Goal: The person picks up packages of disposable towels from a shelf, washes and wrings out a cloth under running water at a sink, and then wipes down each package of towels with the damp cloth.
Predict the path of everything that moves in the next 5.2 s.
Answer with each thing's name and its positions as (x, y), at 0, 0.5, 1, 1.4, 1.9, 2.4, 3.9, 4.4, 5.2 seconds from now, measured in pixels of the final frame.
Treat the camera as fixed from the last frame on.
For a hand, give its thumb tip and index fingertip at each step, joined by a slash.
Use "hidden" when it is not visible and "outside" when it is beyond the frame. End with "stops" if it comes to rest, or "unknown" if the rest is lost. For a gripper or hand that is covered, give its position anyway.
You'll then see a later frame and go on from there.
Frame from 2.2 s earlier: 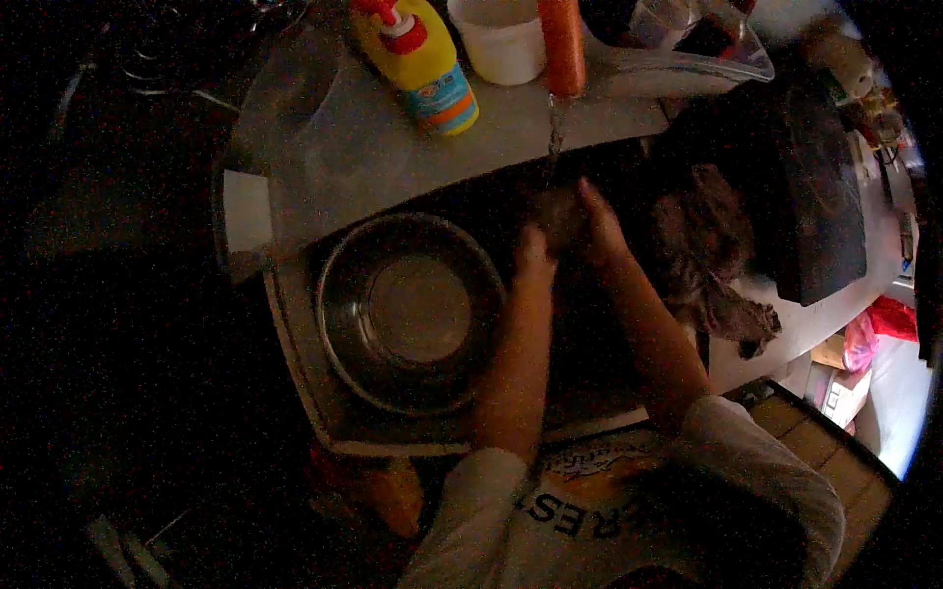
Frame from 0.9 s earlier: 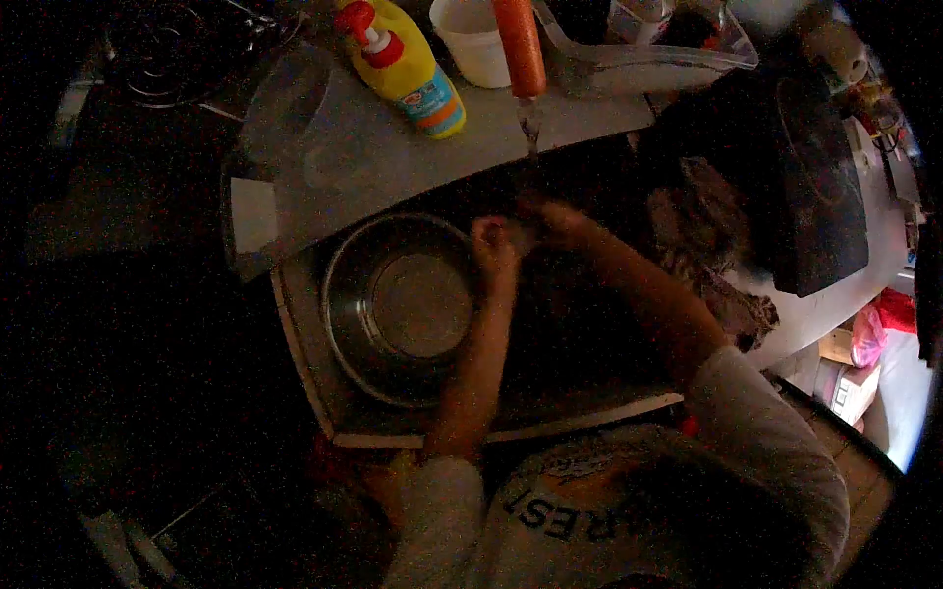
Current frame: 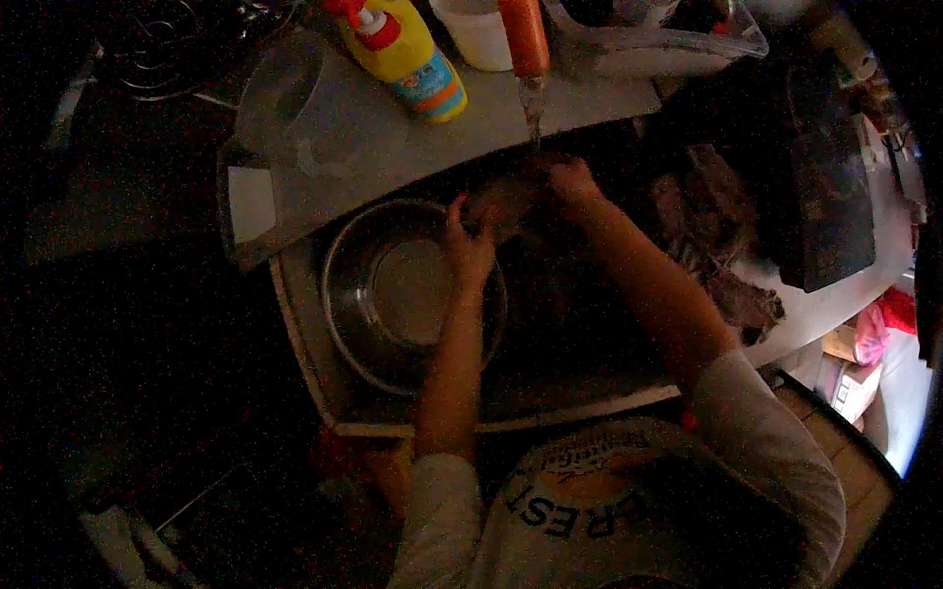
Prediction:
gray-brown cloth: (510, 200) (563, 200) (549, 170) (544, 158) (539, 200) (530, 191) (531, 201) (522, 210) (592, 265)
left hand: (489, 207)/(458, 196) (562, 199)/(558, 174) (514, 191)/(493, 177) (490, 166)/(474, 164) (537, 266)/(514, 238) (514, 188)/(521, 174) outside (466, 206)/(486, 198) (644, 309)/(659, 292)
right hand: (529, 168)/(528, 163) (556, 182)/(547, 163) (579, 160)/(580, 132) (600, 167)/(607, 148) (544, 159)/(523, 159) (601, 211)/(579, 209) (526, 196)/(527, 195) (528, 217)/(514, 183) (617, 257)/(601, 244)

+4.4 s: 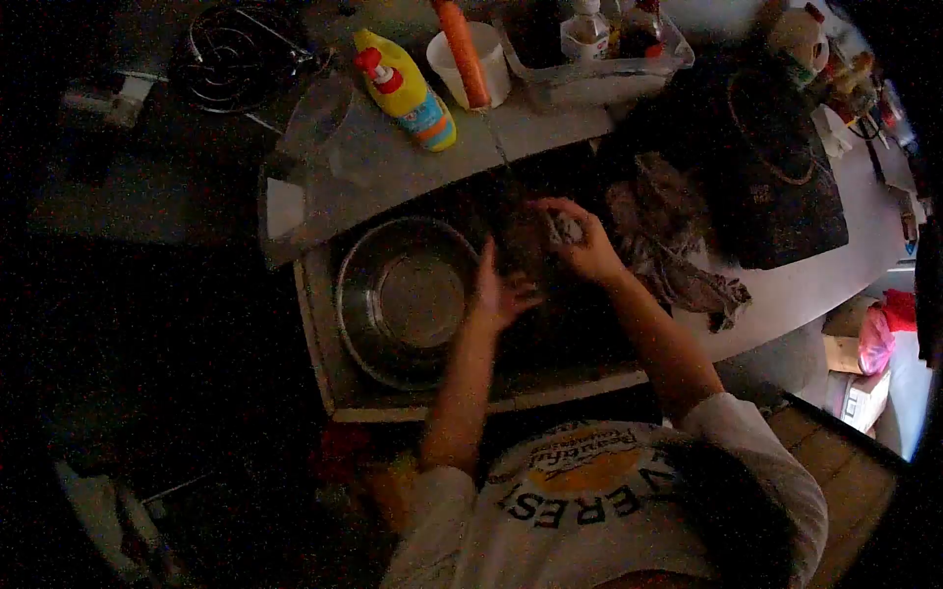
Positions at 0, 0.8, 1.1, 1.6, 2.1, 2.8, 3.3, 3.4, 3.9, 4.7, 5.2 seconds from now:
gray-brown cloth: (542, 236) (615, 285) (626, 348) (578, 335) (548, 318) (725, 359) (810, 420) (815, 414) (883, 382) hidden hidden
left hand: (487, 233)/(506, 226) (669, 324)/(684, 306) (660, 410)/(669, 401) (603, 378)/(611, 370) (533, 376)/(535, 366) (725, 333)/(726, 279) (668, 174)/(654, 161) (860, 222)/(851, 199) (909, 311)/(905, 306) unknown
right hand: (548, 242)/(534, 209) (639, 277)/(622, 264) (593, 284)/(587, 308) (559, 325)/(567, 314) (583, 328)/(563, 289) (706, 387)/(751, 321) (797, 434)/(802, 424) (809, 422)/(810, 420) (881, 387)/(881, 387) unknown

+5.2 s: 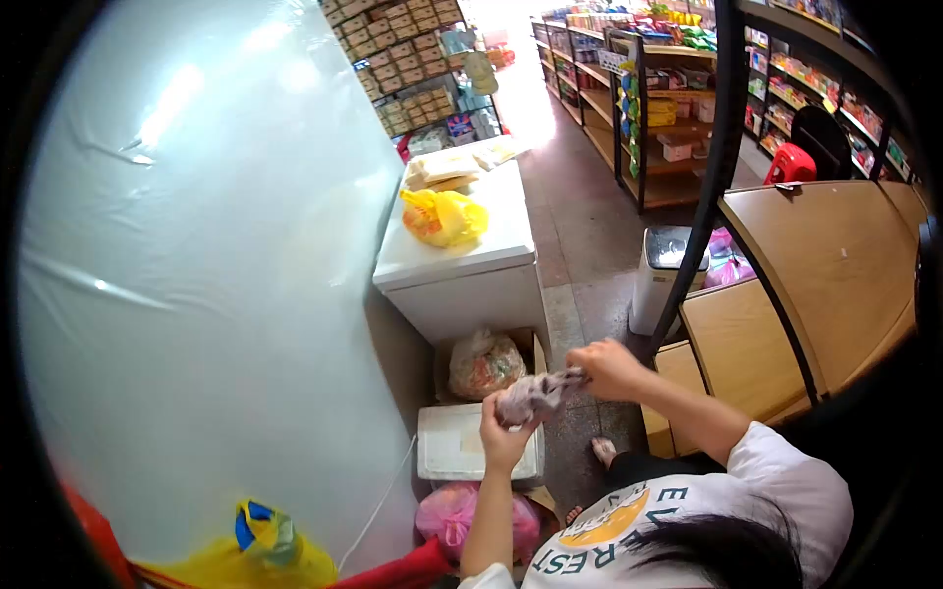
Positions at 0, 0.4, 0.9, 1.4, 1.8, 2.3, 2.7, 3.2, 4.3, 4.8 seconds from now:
gray-brown cloth: (539, 396) (573, 246) (559, 181) (548, 136) (543, 108) (544, 103) (546, 87) (548, 98) (559, 94) (554, 93)
left hand: (542, 415)/(512, 393) (574, 272)/(557, 241) (561, 205)/(546, 196) (536, 154)/(530, 144) (549, 117)/(539, 118) (520, 97)/(521, 99) (530, 75)/(536, 79) (535, 103)/(533, 108) (560, 114)/(547, 110) (543, 112)/(535, 112)
right hand: (579, 390)/(575, 369) (591, 219)/(589, 223) (567, 165)/(572, 169) (570, 113)/(568, 112) (542, 94)/(538, 92) (569, 102)/(556, 95) (556, 94)/(551, 96) (551, 83)/(548, 89) (553, 77)/(547, 82) (561, 74)/(554, 74)

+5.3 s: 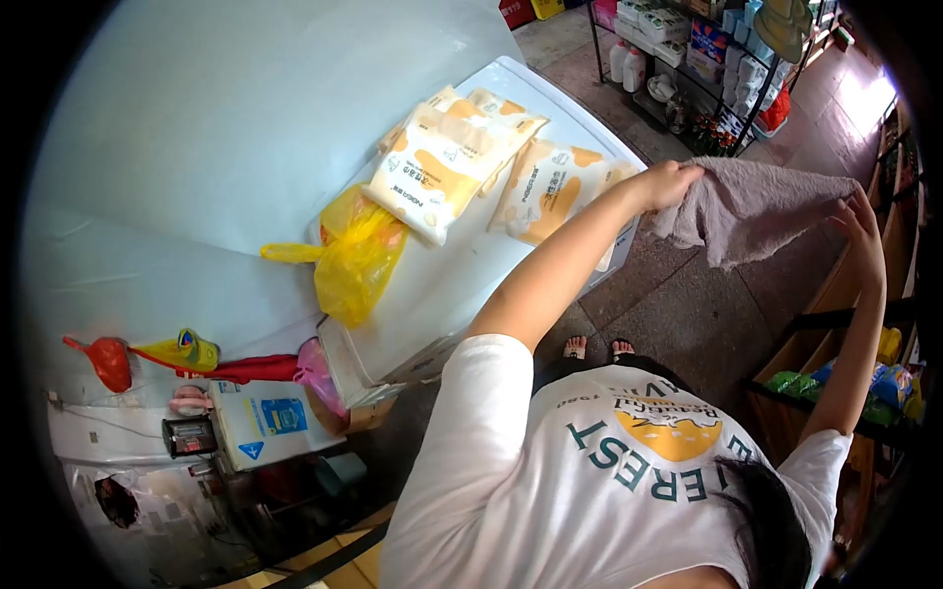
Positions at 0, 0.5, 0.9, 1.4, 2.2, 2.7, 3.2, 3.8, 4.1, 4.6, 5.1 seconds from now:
gray-brown cloth: (754, 209) (754, 177) (734, 199) (742, 204) (652, 130) (689, 151) (728, 193) (757, 230) (720, 225) (705, 228) (720, 231)
white and orange disposable towel package: (432, 177) (432, 177) (432, 177) (429, 177) (600, 205) (611, 158) (727, 228) (689, 231) (635, 215) (565, 196) (565, 196)
left hand: (702, 177)/(695, 186) (751, 135)/(761, 146) (416, 172)/(384, 180) (386, 183)/(390, 188) (600, 227)/(603, 184) (573, 151)/(588, 137) (669, 193)/(665, 192) (645, 186)/(642, 189) (590, 173)/(592, 176) (478, 154)/(456, 134) (431, 142)/(434, 135)
right hand: (843, 200)/(844, 178) (798, 204)/(766, 192) (746, 182)/(732, 163) (765, 189)/(749, 171) (643, 131)/(645, 96) (657, 205)/(669, 156) (733, 220)/(699, 198) (761, 246)/(745, 211) (707, 242)/(710, 210) (703, 221)/(704, 206) (728, 218)/(728, 209)

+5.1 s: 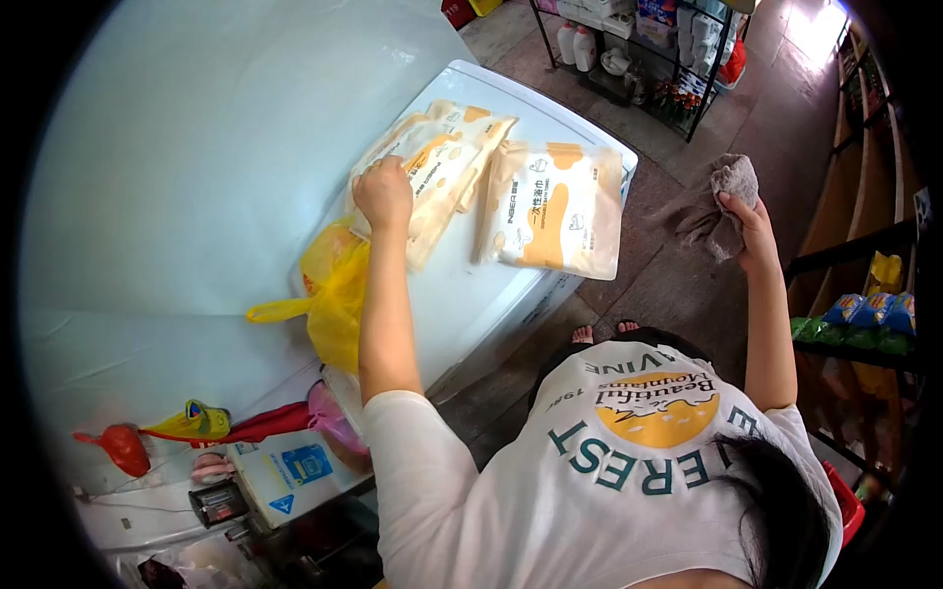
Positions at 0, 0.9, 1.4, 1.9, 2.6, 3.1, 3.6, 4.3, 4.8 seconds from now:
gray-brown cloth: (718, 206) (689, 213) (746, 211) (738, 150) (798, 167) (781, 202) (779, 207) (803, 230) (788, 206)
white and orange disposable towel package: (421, 166) (497, 141) (630, 165) (688, 234) (640, 192) (633, 166) (692, 166) (686, 179) (643, 187)
left hand: (399, 168)/(400, 160) (376, 83)/(386, 88) (559, 173)/(614, 155) (676, 239)/(682, 209) (655, 227)/(659, 193) (655, 182)/(642, 158) (688, 147)/(700, 146) (683, 156)/(684, 152) (638, 185)/(637, 175)
right hand: (725, 192)/(721, 181) (751, 179)/(696, 171) (733, 212)/(715, 197) (698, 186)/(712, 151) (786, 189)/(782, 163) (778, 203)/(775, 185) (786, 207)/(757, 186) (830, 236)/(812, 203) (824, 213)/(809, 185)

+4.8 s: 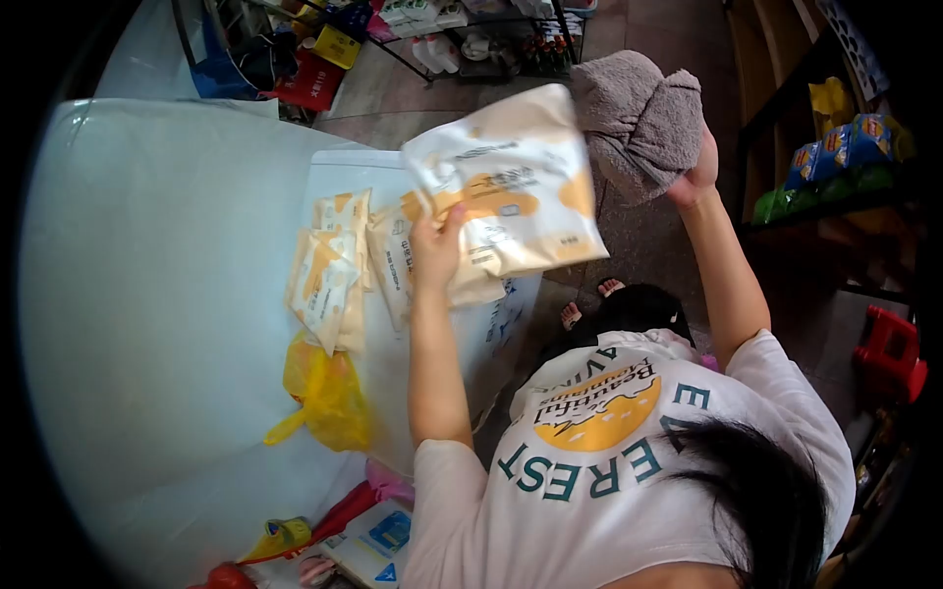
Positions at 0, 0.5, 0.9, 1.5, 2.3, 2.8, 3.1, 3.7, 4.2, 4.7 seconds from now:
gray-brown cloth: (638, 124) (678, 124) (654, 124) (651, 131) (371, 134) (401, 208) (520, 152) (661, 83) (689, 107) (624, 168)
white and orange disposable towel package: (504, 184) (496, 211) (466, 248) stops
white and orange disposable towel package: (321, 283) (321, 283) (321, 283) (320, 283) (436, 272) (497, 198) (381, 184) (505, 79) (516, 104) (485, 102)
left hand: (467, 208)/(465, 196) (434, 248)/(431, 237) (379, 304)/(359, 299) (294, 335)/(303, 325) (362, 315)/(377, 234) (355, 242)/(381, 183) (286, 219)/(328, 144) (392, 180)/(417, 128) (439, 143)/(478, 103) (421, 163)/(469, 111)
right hand: (690, 102)/(650, 85) (738, 104)/(698, 84) (716, 84)/(672, 74) (705, 93)/(663, 80) (376, 158)/(368, 145) (427, 256)/(399, 188) (524, 202)/(509, 147) (616, 87)/(593, 86) (655, 104)/(657, 91) (605, 185)/(606, 160)

